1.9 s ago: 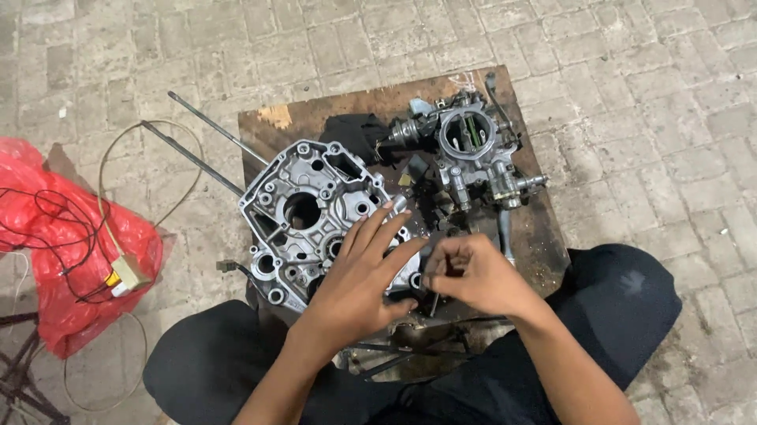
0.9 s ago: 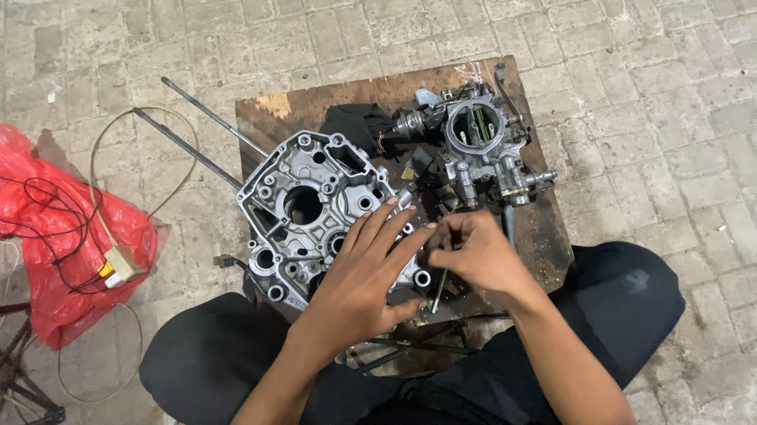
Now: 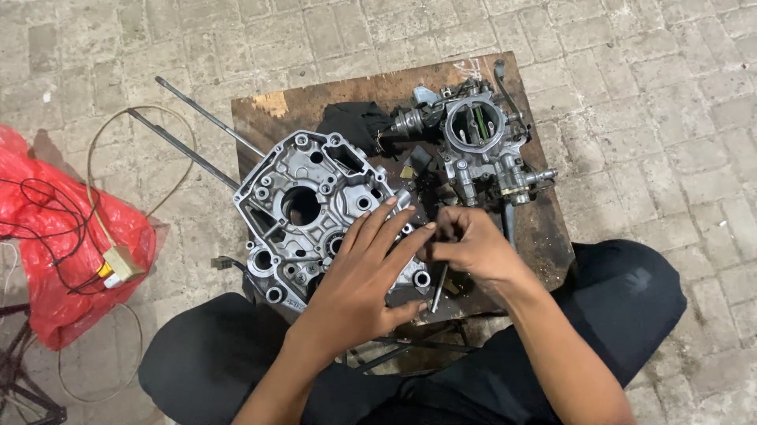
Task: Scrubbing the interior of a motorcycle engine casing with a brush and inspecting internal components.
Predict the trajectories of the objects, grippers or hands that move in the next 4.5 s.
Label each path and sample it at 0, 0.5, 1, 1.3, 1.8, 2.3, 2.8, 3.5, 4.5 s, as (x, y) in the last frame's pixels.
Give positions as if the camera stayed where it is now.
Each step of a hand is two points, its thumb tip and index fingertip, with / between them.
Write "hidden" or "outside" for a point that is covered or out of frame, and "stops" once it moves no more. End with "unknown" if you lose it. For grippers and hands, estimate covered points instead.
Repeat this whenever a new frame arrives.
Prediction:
small gray piece of sandpaper: (423, 250) (414, 269) (426, 248) (425, 247) (419, 263) (426, 259) (424, 261) (424, 259) (423, 253)
right hand: (420, 250)/(444, 243) (422, 270)/(429, 264) (431, 252)/(451, 244) (427, 250)/(454, 247) (419, 268)/(432, 269) (431, 265)/(432, 268) (426, 268)/(431, 272) (426, 265)/(435, 270) (429, 260)/(430, 262)

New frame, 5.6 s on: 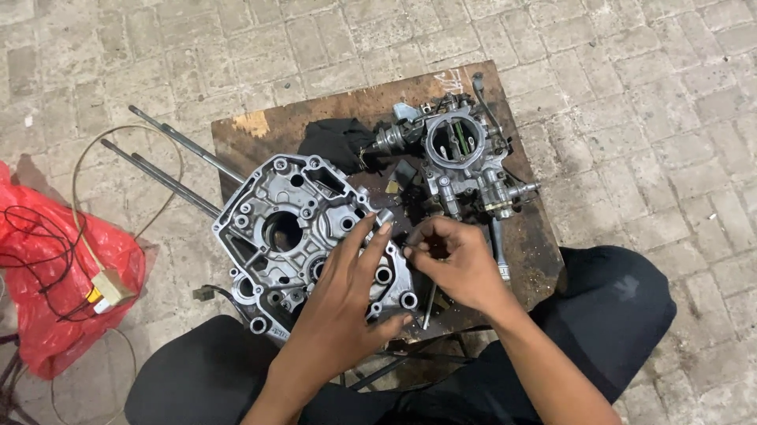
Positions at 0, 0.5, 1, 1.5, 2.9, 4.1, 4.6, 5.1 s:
small gray piece of sandpaper: (405, 248) (404, 246) (400, 252) (401, 257) (402, 281) (418, 261) (416, 278) (405, 290)
left hand: (403, 323)/(388, 230) (405, 312)/(379, 236) (401, 312)/(385, 239) (403, 315)/(385, 230) (407, 313)/(384, 235) (413, 315)/(388, 234) (402, 304)/(390, 245) (398, 310)/(400, 287)
right hand: (413, 259)/(410, 251) (408, 252)/(404, 250) (406, 265)/(398, 255) (409, 266)/(401, 257) (405, 289)/(399, 287) (420, 269)/(421, 267) (422, 284)/(423, 282) (415, 300)/(413, 296)

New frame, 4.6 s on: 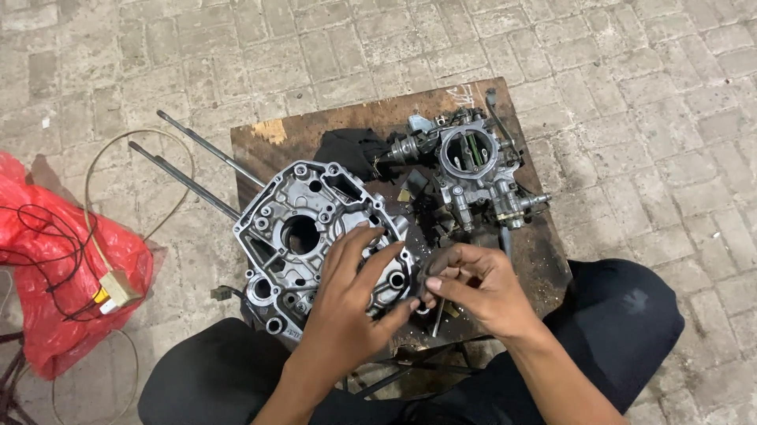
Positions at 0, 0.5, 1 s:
small gray piece of sandpaper: (426, 280) (416, 291) (416, 295)
left hand: (411, 305)/(402, 246) (410, 309)/(412, 287) (413, 312)/(411, 295)
right hand: (431, 286)/(432, 284) (424, 301)/(423, 297) (423, 304)/(426, 293)

